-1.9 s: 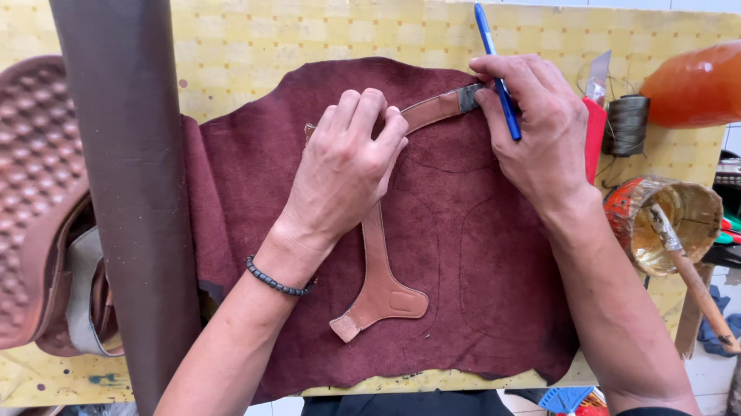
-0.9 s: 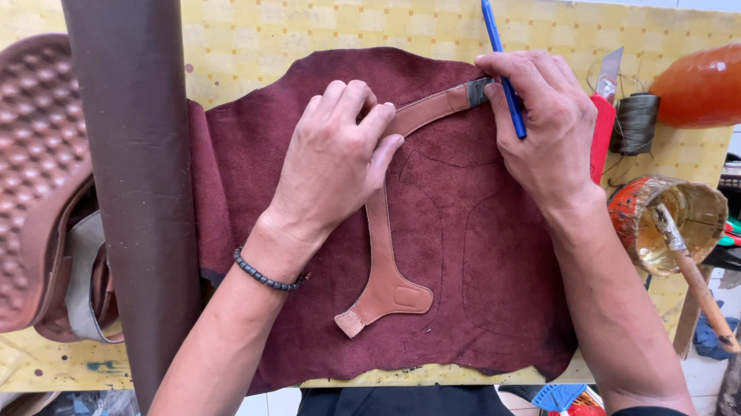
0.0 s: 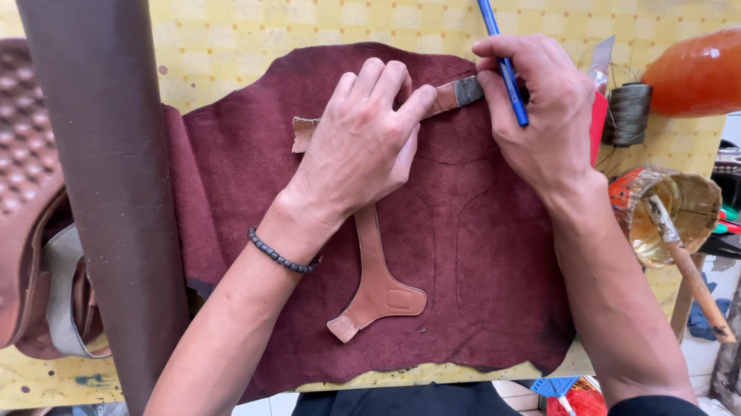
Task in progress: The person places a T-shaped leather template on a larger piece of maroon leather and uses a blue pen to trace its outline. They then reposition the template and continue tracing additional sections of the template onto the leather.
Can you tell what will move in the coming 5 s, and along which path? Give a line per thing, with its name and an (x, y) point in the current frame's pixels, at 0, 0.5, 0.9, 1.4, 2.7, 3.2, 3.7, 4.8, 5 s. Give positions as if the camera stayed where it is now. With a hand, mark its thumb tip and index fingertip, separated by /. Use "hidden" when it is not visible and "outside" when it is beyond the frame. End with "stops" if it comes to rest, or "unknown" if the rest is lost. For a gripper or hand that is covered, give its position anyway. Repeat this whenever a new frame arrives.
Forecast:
tan T-shaped leather template: (366, 213) (369, 214) (370, 212) (370, 212) (369, 176) (364, 199) (368, 217) (366, 196) (366, 197)
blue pen: (502, 58) (523, 54) (524, 61) (523, 62) (481, 69) (463, 88) (459, 96) stops
left hand: (406, 116)/(416, 103) (452, 102)/(452, 85) (455, 98)/(455, 88) (460, 93)/(465, 87) (421, 150)/(445, 109) (377, 166)/(387, 118) (372, 162)/(381, 140) (334, 130)/(351, 123) (331, 130)/(345, 119)
right hand: (487, 67)/(478, 51) (508, 65)/(496, 43) (506, 67)/(497, 49) (499, 73)/(495, 49) (489, 85)/(463, 63) (447, 95)/(440, 81) (447, 107)/(437, 82) stops

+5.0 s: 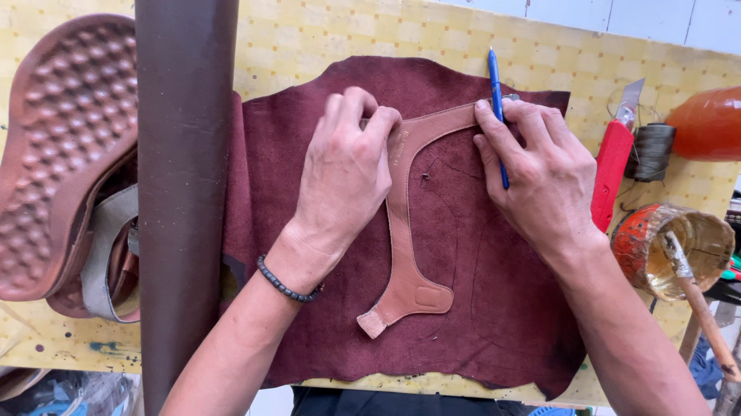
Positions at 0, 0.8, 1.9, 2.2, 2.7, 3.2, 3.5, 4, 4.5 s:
blue pen: (499, 118) (501, 118) (413, 118) (414, 119) (450, 115) (480, 112) (482, 114) (422, 125) (405, 119)
left hand: (374, 133)/(389, 125) (384, 175)/(405, 130) (388, 171)/(400, 129) (385, 169)/(398, 130) (388, 173)/(402, 128) (388, 176)/(402, 131) (390, 176)/(402, 131) (389, 174)/(398, 132) (392, 168)/(394, 133)
right hand: (483, 127)/(478, 103) (484, 132)/(478, 105) (394, 113)/(390, 110) (396, 112)/(389, 114) (430, 106)/(423, 112) (456, 105)/(446, 112) (462, 104)/(453, 112) (404, 117)/(398, 119) (386, 111)/(381, 113)

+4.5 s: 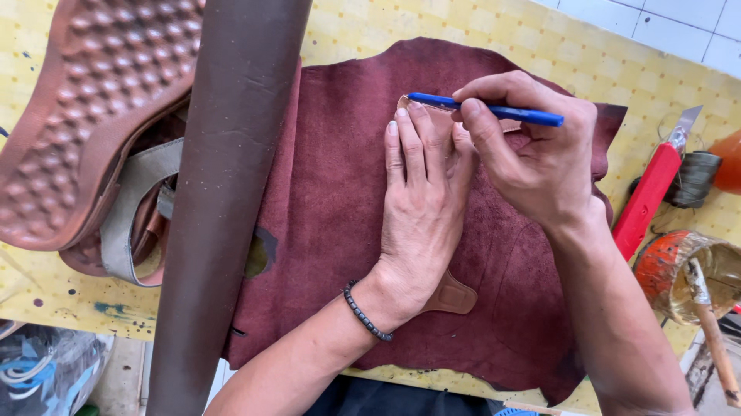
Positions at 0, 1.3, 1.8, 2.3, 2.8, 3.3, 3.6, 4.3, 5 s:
tan T-shaped leather template: (442, 187) (444, 192) (444, 190) (442, 191) (443, 188) (445, 191) (436, 206) (444, 206) (444, 206)
blue pen: (484, 109) (457, 113) (455, 119) (460, 102) (474, 95) (517, 112) (585, 120) (460, 179) (475, 191)
left hand: (449, 159)/(456, 123) (448, 162)/(426, 109) (454, 161)/(434, 111) (454, 156)/(434, 106) (451, 163)/(451, 118) (452, 162)/(442, 122) (440, 131)/(440, 133) (396, 118)/(413, 136) (406, 129)/(412, 138)
right hand: (467, 97)/(459, 99) (431, 103)/(431, 113) (426, 110)/(428, 116) (435, 90)/(434, 100) (454, 82)/(450, 97) (495, 95)/(487, 111) (565, 97)/(550, 107) (444, 172)/(441, 169) (459, 175)/(454, 179)

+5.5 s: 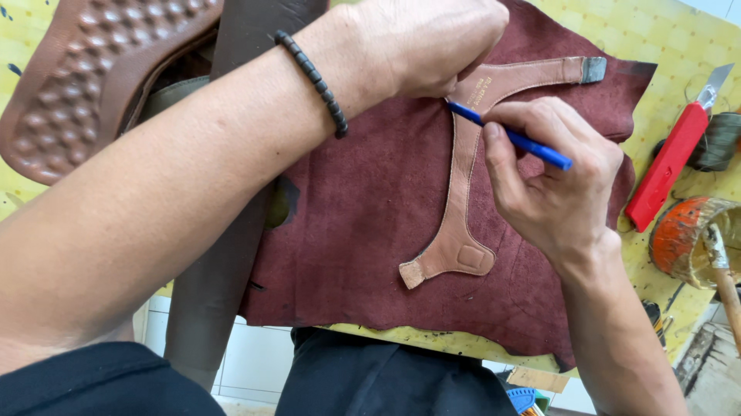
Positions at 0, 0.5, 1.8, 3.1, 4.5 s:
tan T-shaped leather template: (463, 159) (463, 153) (472, 159) (466, 159) (455, 147)
blue pen: (508, 134) (636, 123) (654, 57) (678, 20) outside
left hand: (449, 59)/(448, 61) (454, 103)/(497, 88) (492, 118)/(512, 99) (456, 152)/(566, 66) (485, 118)/(578, 75)
right hand: (496, 116)/(489, 125) (626, 105)/(619, 99) (610, 77)/(621, 63) (611, 56)/(648, 17) (711, 81)/(704, 58)

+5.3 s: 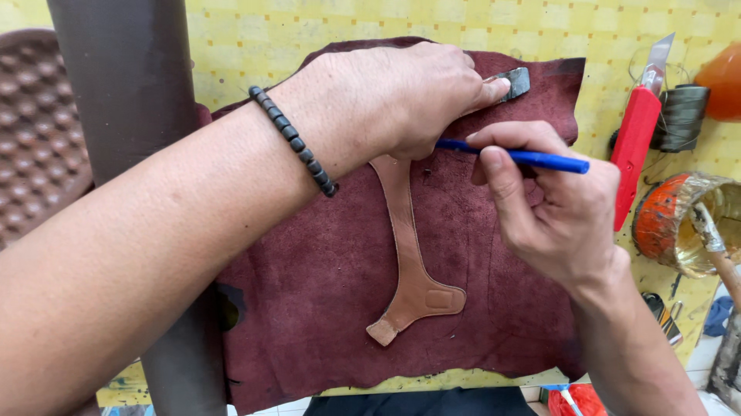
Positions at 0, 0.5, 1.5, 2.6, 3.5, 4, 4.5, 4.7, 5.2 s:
blue pen: (512, 155) (544, 130) (605, 108) (469, 193) (459, 225) (480, 246) (423, 219) (421, 222) (431, 231)
left hand: (429, 136)/(489, 100) (431, 125)/(486, 108) (426, 134)/(494, 94) (425, 154)/(478, 84) (393, 206)/(418, 138) (404, 218)/(403, 149) (406, 207)/(385, 167) (405, 205)/(387, 166) (397, 203)/(394, 162)
right hand: (492, 150)/(479, 136) (527, 117)/(515, 113) (583, 91)/(570, 95) (450, 188)/(439, 178) (439, 219)/(431, 212) (458, 243)/(449, 220) (401, 208)/(393, 203) (398, 210)/(397, 207) (405, 216)/(406, 218)

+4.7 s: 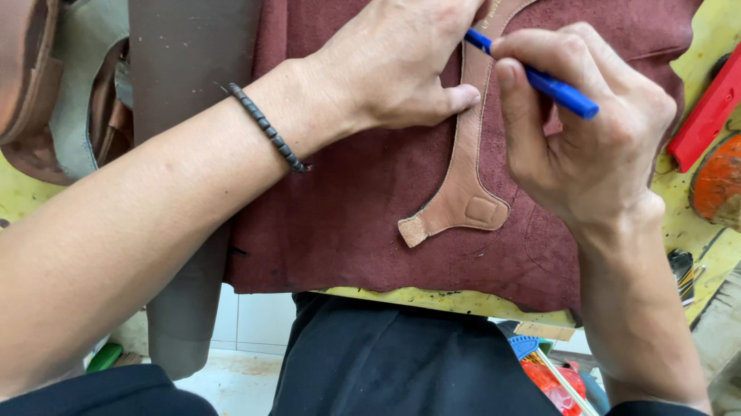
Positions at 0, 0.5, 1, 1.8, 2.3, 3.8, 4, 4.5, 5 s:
tan T-shaped leather template: (471, 83) (472, 93) (475, 86) (472, 89) (473, 88) (473, 107) (471, 110) (478, 95) (484, 85)
blue pen: (530, 73) (539, 87) (597, 102) (559, 151) (556, 200) (521, 162) (505, 195) (571, 187) (562, 231)
left hand: (475, 91)/(473, 30) (465, 88)/(482, 29) (466, 119)/(490, 16) (465, 134)/(489, 14) (469, 134)/(486, 15) (451, 171)/(495, 27) (458, 171)/(493, 30) (456, 172)/(493, 71) (475, 191)/(480, 183)
right hand: (510, 49)/(502, 52) (515, 60)/(507, 69) (586, 88)/(570, 79) (544, 135)/(530, 133) (539, 187)/(529, 186) (500, 142)/(494, 147) (484, 180)/(484, 185) (565, 174)/(545, 165) (550, 223)/(534, 212)

